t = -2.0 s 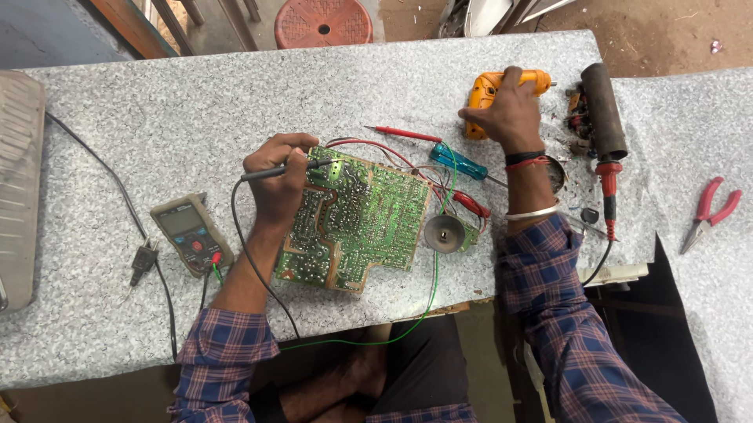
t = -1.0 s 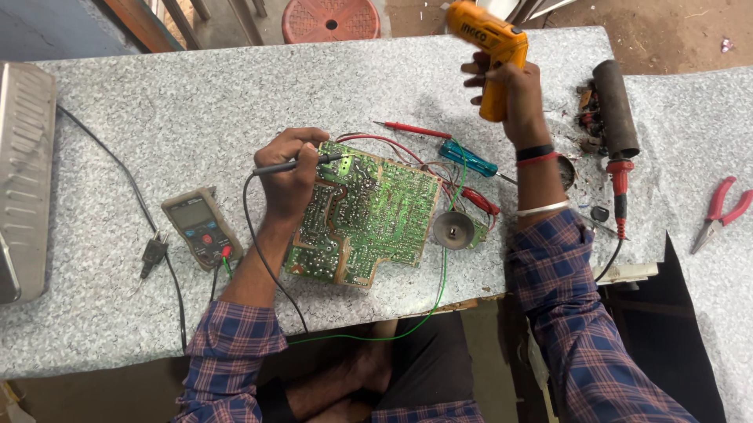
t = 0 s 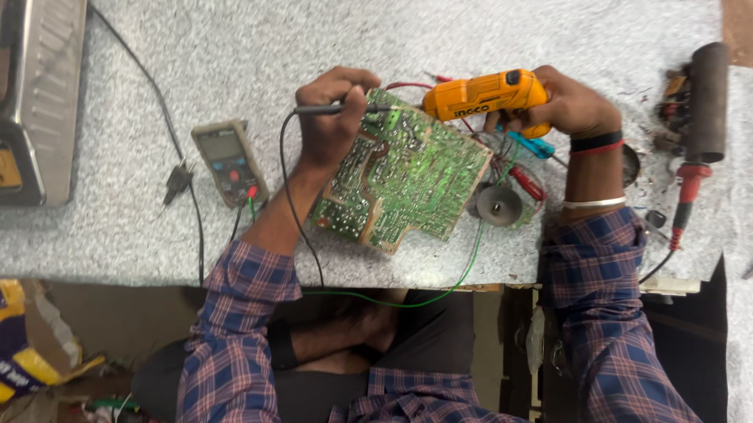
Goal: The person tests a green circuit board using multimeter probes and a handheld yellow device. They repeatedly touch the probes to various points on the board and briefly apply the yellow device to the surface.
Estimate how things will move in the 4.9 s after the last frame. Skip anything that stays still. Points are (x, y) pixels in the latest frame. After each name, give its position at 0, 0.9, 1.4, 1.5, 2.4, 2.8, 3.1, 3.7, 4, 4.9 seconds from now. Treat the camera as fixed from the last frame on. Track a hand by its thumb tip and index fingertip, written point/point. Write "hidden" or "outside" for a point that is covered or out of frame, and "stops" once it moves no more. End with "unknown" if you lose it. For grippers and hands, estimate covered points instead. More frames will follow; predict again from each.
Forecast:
yellow cordless screwdriver: (500, 94) (470, 89) (471, 74) (469, 75) (467, 80) (462, 79) (462, 82) (467, 80) (480, 66) (528, 51)
black multimeter probe: (335, 109) (307, 90) (297, 88) (294, 87) (293, 95) (288, 92) (289, 93) (292, 93) (287, 95) (306, 89)
left hand: (365, 83)/(360, 106) (332, 67)/(334, 88) (310, 59)/(318, 79) (307, 57)/(318, 75) (307, 72)/(311, 92) (299, 70)/(307, 89) (302, 71)/(311, 89) (306, 69)/(312, 91) (302, 70)/(308, 91) (320, 60)/(335, 73)
right hand: (507, 126)/(484, 114) (460, 109)/(447, 82) (450, 99)/(443, 78) (448, 100)/(441, 78) (446, 104)/(438, 82) (437, 103)/(425, 74) (438, 105)/(422, 66) (447, 103)/(431, 67) (450, 92)/(441, 59) (479, 58)/(495, 18)

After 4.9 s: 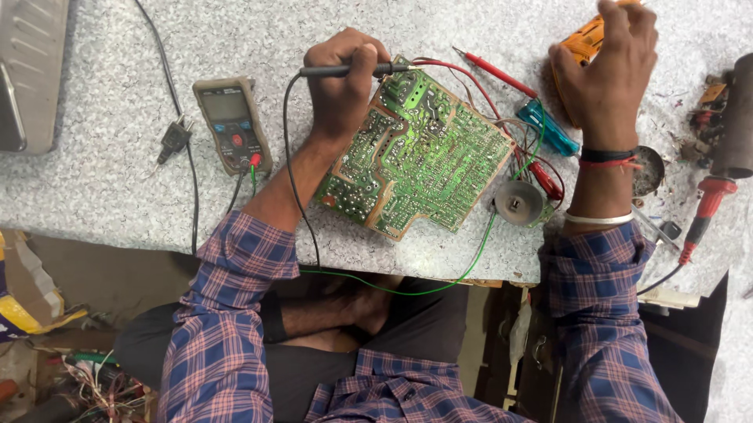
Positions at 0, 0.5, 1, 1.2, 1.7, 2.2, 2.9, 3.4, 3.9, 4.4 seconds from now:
yellow cordless screwdriver: (582, 47) (570, 78) stops
black multimeter probe: (349, 71) (333, 72) (329, 70) (332, 73) (349, 97) (362, 126) (390, 127) (404, 135) (404, 149) (393, 151)
red multimeter probe: (499, 74) (471, 66) (453, 94) (454, 92) (541, 65) (626, 137) (609, 176) (610, 179) (611, 192) (607, 191)
left hand: (374, 35)/(387, 54) (359, 34)/(373, 55) (352, 35)/(367, 60) (357, 36)/(372, 60) (376, 62)/(395, 80) (393, 89)/(412, 106) (420, 97)/(441, 105) (435, 111)/(448, 113) (436, 121)/(450, 125) (426, 122)/(443, 127)
right hand: (554, 54)/(590, 6) (472, 66)/(473, 54) (444, 92)/(441, 84) (443, 100)/(444, 90) (527, 62)/(524, 56) (566, 102)/(570, 44) (519, 165)/(518, 153) (528, 170)/(518, 158) (527, 178)/(517, 167) (522, 170)/(510, 168)

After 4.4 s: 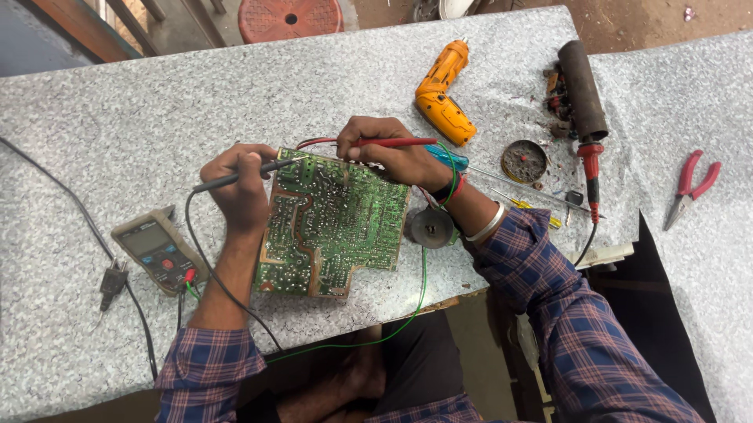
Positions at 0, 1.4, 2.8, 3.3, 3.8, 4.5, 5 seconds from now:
black multimeter probe: (239, 175) (237, 185) (239, 188) (225, 185) stops
red multimeter probe: (392, 142) (386, 155) (396, 154) (383, 154) stops
left hand: (252, 145)/(276, 145) (250, 142)/(275, 152) (250, 142)/(274, 154) (237, 139)/(260, 153) stops
right hand: (346, 154)/(341, 157) (345, 165)/(340, 165) (343, 156)/(338, 143) (332, 153)/(324, 152) (337, 154)/(334, 149) (335, 161)/(342, 155) (335, 159)/(340, 153)

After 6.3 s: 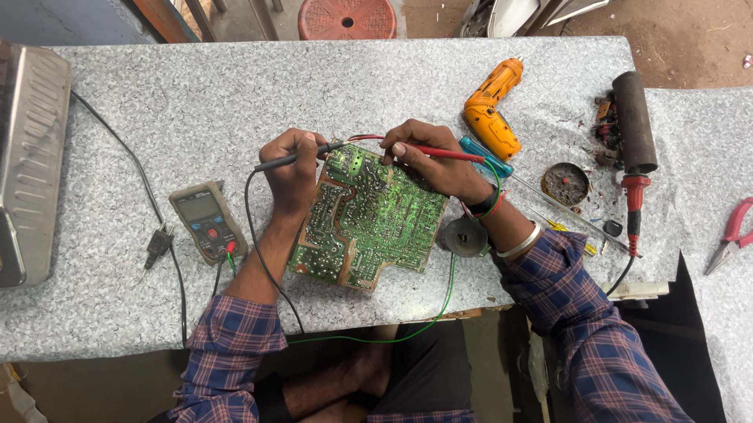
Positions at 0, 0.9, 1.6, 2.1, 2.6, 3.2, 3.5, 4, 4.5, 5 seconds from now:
black multimeter probe: (294, 157) (299, 150) (297, 151) (312, 157) (335, 159) (381, 163) (389, 157) (399, 166) (391, 176) (368, 204)
red multimeter probe: (440, 153) (446, 145) (442, 144) (458, 152) (457, 156) (474, 165) (487, 165) (492, 170) (492, 180) (482, 196)
left hand: (315, 118)/(329, 133) (317, 112)/(333, 127) (316, 111)/(332, 127) (331, 116)/(346, 132) (364, 133)/(360, 143) (406, 168)/(392, 155) (411, 163)/(404, 152) (417, 176)/(412, 160) (412, 180)/(402, 174) (403, 211)/(396, 195)
right hand: (394, 147)/(385, 146) (395, 139)/(390, 133) (393, 137)/(390, 137) (405, 145)/(402, 155) (410, 145)/(393, 127) (419, 167)/(418, 155) (439, 163)/(438, 159) (451, 169)/(450, 161) (447, 176)/(444, 174) (421, 194)/(424, 197)

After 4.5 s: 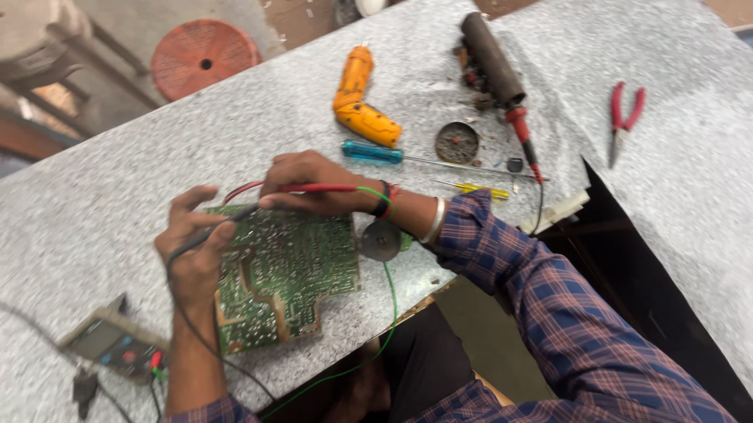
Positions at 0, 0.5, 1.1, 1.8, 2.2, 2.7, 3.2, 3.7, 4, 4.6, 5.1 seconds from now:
black multimeter probe: (214, 229) (182, 278) (140, 289) (152, 301) (162, 291) (173, 282) (139, 288) (104, 312) (95, 318) (107, 302) (144, 294)
red multimeter probe: (318, 188) (302, 213) (287, 216) (290, 226) (291, 228) (298, 227) (303, 228) (298, 236) (298, 238) (297, 237) (304, 235)
left hand: (237, 224)/(231, 220) (221, 268)/(209, 254) (176, 274)/(178, 262) (198, 284)/(186, 262) (209, 274)/(202, 255) (220, 272)/(211, 255) (180, 257)/(189, 246) (126, 268)/(136, 262) (65, 273)/(114, 253) (3, 302)/(40, 211) (77, 277)/(105, 196)
right hand: (265, 207)/(267, 203) (240, 240)/(252, 237) (226, 239)/(231, 236) (230, 253)/(240, 243) (233, 253)/(244, 241) (244, 257)/(249, 241) (250, 246)/(250, 240) (240, 256)/(243, 249) (235, 258)/(241, 247) (231, 254)/(237, 244) (238, 248)/(243, 243)

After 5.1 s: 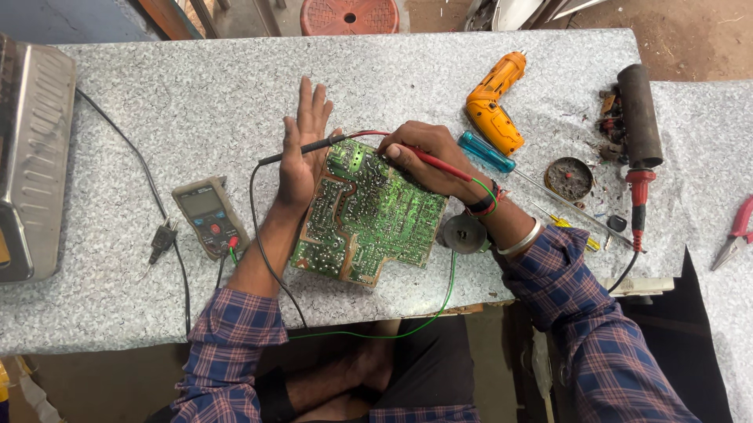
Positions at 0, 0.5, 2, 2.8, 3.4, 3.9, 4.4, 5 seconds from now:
black multimeter probe: (301, 149) (310, 155) (374, 150) (337, 139) (297, 127) (281, 130) (283, 131) (274, 130)
red multimeter probe: (438, 163) (440, 161) (449, 150) (444, 155) (440, 160) stops
left hand: (281, 106)/(308, 61) (308, 119)/(327, 72) (379, 124)/(414, 74) (376, 108)/(393, 103) (274, 68)/(341, 115) (241, 83)/(315, 114) (253, 83)/(311, 115) (234, 87)/(295, 104)
right hand: (385, 147)/(381, 150) (390, 143)/(382, 142) (383, 138)/(396, 136) (383, 153)/(397, 144) (384, 156)/(394, 151) stops

